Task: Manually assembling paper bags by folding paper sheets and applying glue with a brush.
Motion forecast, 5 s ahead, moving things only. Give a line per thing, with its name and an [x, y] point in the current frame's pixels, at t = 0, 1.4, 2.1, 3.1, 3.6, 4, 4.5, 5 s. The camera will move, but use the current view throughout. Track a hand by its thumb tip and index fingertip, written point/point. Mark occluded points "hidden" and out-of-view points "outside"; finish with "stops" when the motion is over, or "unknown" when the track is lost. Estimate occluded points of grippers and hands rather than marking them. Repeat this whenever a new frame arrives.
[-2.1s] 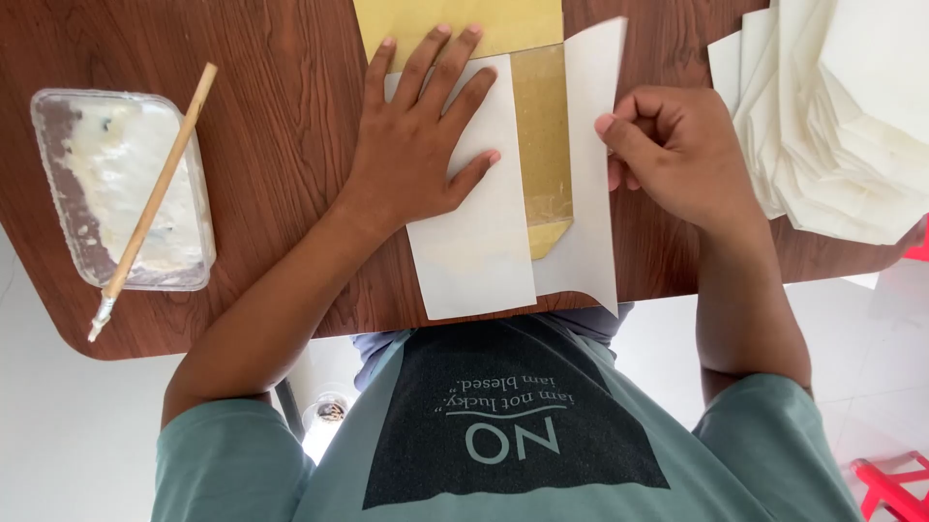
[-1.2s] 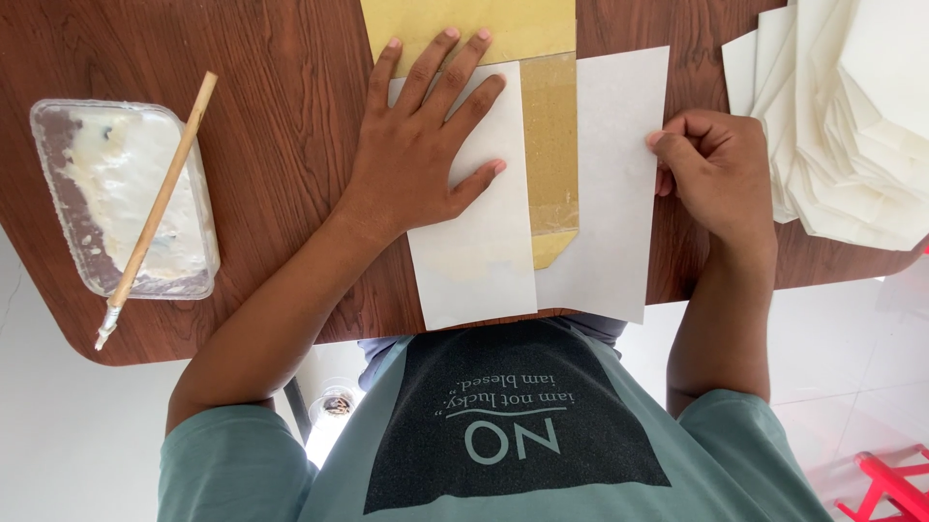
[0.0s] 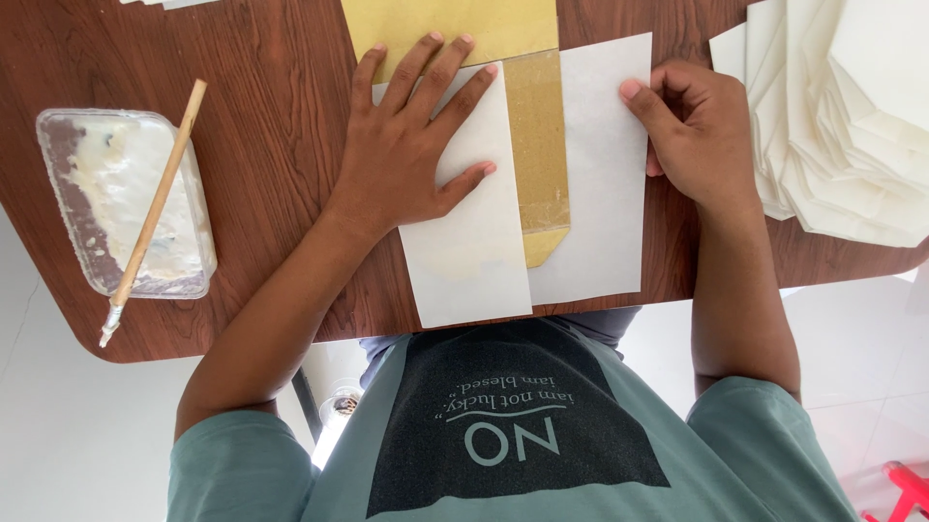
white paper sheet: [514, 186] [492, 219] [493, 218] [498, 187] [497, 170] [490, 166] [484, 169] [492, 182]
left hand: [500, 158]/[491, 67] [484, 143]/[489, 76] [492, 144]/[491, 62] unknown
right hand: [624, 82]/[649, 126] [513, 119]/[530, 138] [504, 113]/[526, 136] [551, 293]/[547, 301] [536, 290]/[538, 292] [521, 306]/[530, 308] [533, 208]/[533, 115] [525, 204]/[521, 114]

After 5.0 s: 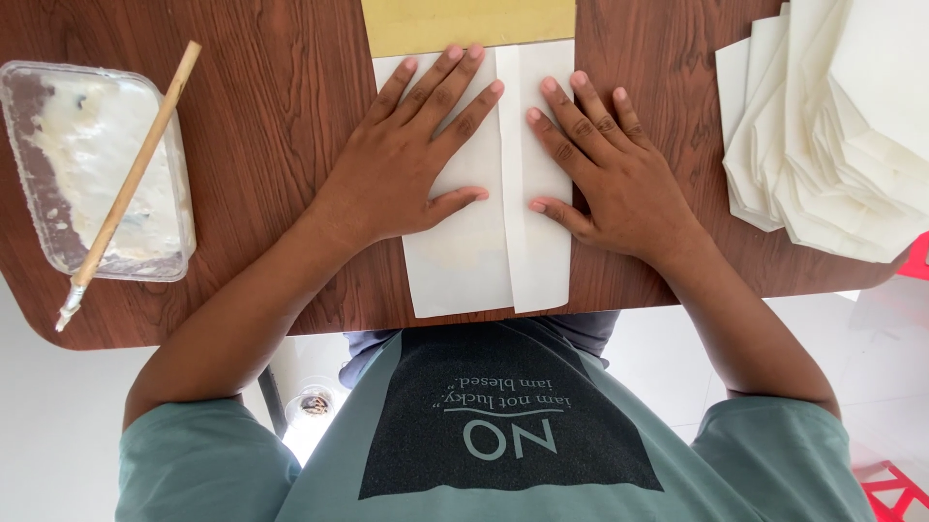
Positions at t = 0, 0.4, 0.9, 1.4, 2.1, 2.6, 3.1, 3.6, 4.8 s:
white paper sheet: [482, 181] [481, 178] [482, 170] [481, 150] [498, 174] [583, 230] stops
wooden glue brush: [129, 184] [129, 184] [129, 184] [129, 184] [129, 184] [129, 184] [285, 142] [329, 132] [453, 216]
clear plastic glue tub: [99, 171] [99, 171] [99, 171] [99, 171] [99, 171] [99, 171] [99, 171] [264, 117] [260, 131]
right hand: [528, 201]/[531, 110] [523, 199]/[524, 109] [491, 336]/[485, 244] [485, 274]/[503, 225] [499, 210]/[509, 190] [367, 171]/[417, 231] [368, 50]/[363, 70] [536, 145]/[516, 135] [490, 250]/[484, 235]

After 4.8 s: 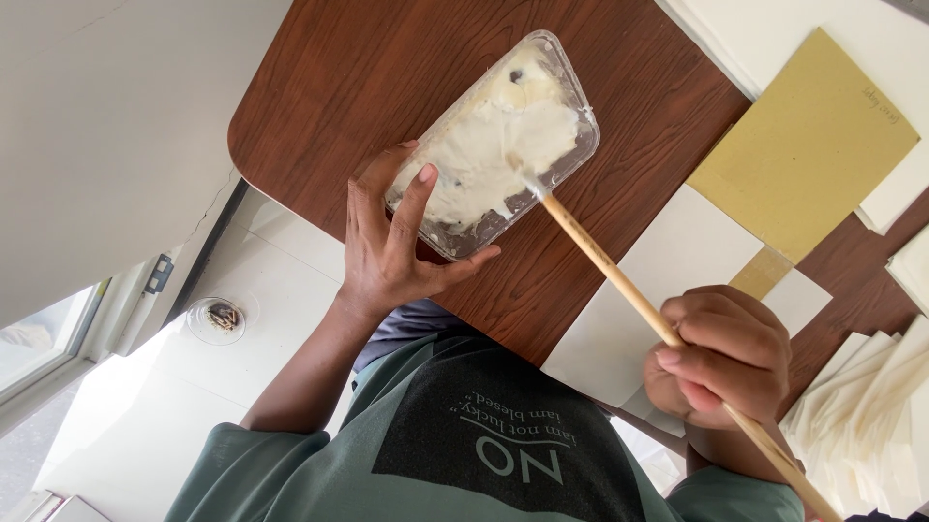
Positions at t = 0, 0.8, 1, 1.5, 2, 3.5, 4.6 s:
wooden glue brush: [653, 319] [662, 334] [636, 323] [781, 318] outside [879, 521] outside
clear plastic glue tub: [492, 145] [500, 146] [500, 147] [506, 159] [379, 231] stops
left hand: [502, 242]/[430, 171] [507, 240]/[437, 170] [507, 241]/[437, 171] [508, 254]/[421, 169] [533, 392]/[500, 341] [678, 376]/[723, 236] [668, 370]/[724, 230]
right hand: [684, 375]/[668, 346] [686, 365]/[671, 357] [666, 376]/[645, 339] [919, 430]/[884, 391] outside outside/[824, 464] outside/[844, 443]

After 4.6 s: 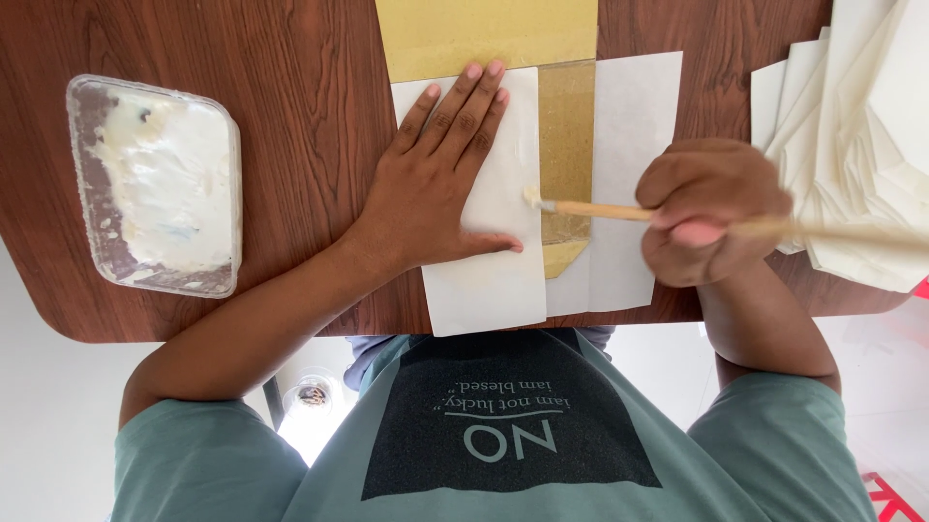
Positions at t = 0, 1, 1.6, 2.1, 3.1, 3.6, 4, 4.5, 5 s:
wooden glue brush: [704, 222] [658, 247] [716, 126] [660, 270] [681, 118] [651, 258] [718, 243] [721, 242] [720, 217]
left hand: [531, 249]/[505, 90] [536, 250]/[508, 88] [536, 249]/[507, 89] [539, 257]/[509, 85] [537, 265]/[509, 84] stops
right hand: [699, 227]/[664, 234] [632, 259]/[632, 229] [728, 115]/[697, 103] [644, 283]/[635, 247] [731, 82]/[685, 102] [640, 270]/[637, 248] [713, 247]/[661, 244] [695, 246]/[658, 239] [691, 224]/[651, 222]

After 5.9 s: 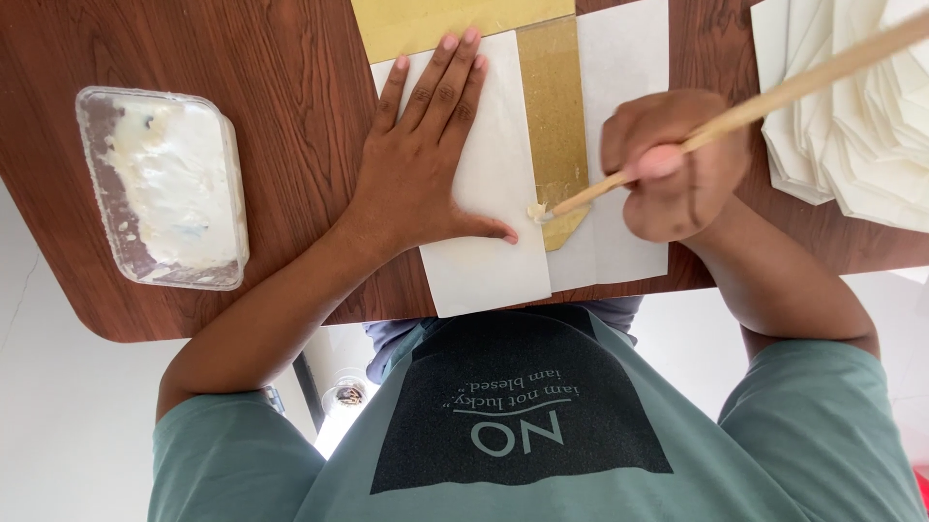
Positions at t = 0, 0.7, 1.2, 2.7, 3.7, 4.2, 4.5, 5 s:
wooden glue brush: [704, 135] [655, 81] [658, 203] [768, 156] [325, 187] [361, 203] [374, 209] [526, 113]
clear plastic glue tub: [164, 188] [164, 188] [164, 188] [164, 188] [133, 77] [112, 66] [124, 68] [231, 82]
left hand: [530, 248]/[482, 58] [526, 246]/[480, 58] [526, 247]/[480, 58] [302, 242]/[115, 203] [261, 180]/[126, 116] [244, 170]/[112, 108] [249, 169]/[113, 107] [311, 182]/[130, 92]
right hand: [657, 149]/[634, 177] [683, 51]/[650, 63] [650, 210]/[628, 184] [879, 193]/[836, 161] [295, 189]/[323, 175] [357, 225]/[366, 209] [367, 232]/[373, 213] [562, 105]/[534, 113]

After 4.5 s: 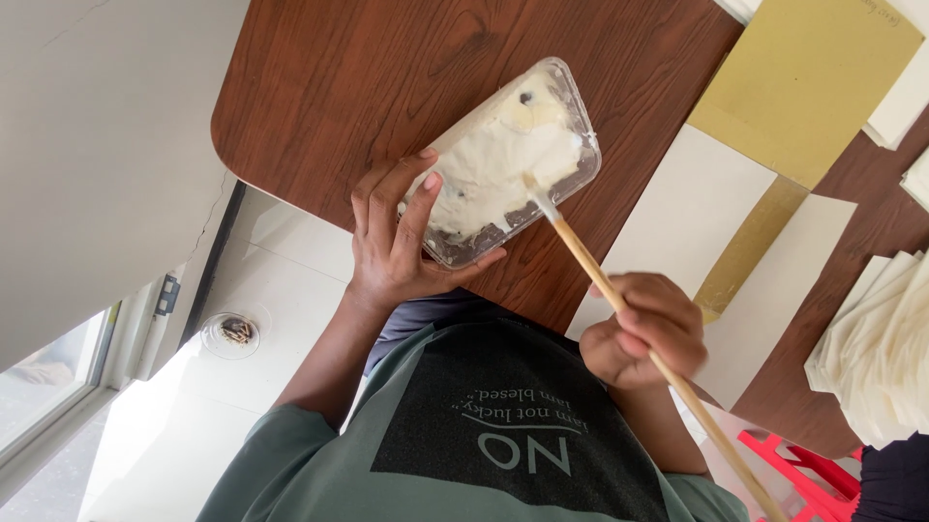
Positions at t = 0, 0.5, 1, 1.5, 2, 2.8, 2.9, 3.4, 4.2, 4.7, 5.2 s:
wooden glue brush: [631, 322] [797, 274] outside [816, 418] [921, 327] outside outside [848, 422] [868, 401] [864, 404] [858, 421]
clear plastic glue tub: [499, 164] [547, 171] [518, 234] stops
left hand: [504, 235]/[442, 175] [527, 242]/[443, 150] [599, 350]/[603, 304] [691, 269]/[695, 195] [689, 265]/[696, 191] [689, 264]/[698, 192] [692, 266]/[698, 191] [677, 252]/[698, 188] [678, 253]/[698, 190] [681, 251]/[699, 187] [690, 255]/[699, 188]
right hand: [628, 348]/[621, 319] [848, 290]/[803, 276] outside [803, 404]/[775, 372] [896, 307]/[836, 290] outside/[890, 272] [928, 321]/[860, 291] [855, 434]/[808, 385] [866, 405]/[806, 363] [853, 396]/[812, 354] [829, 398]/[791, 359]

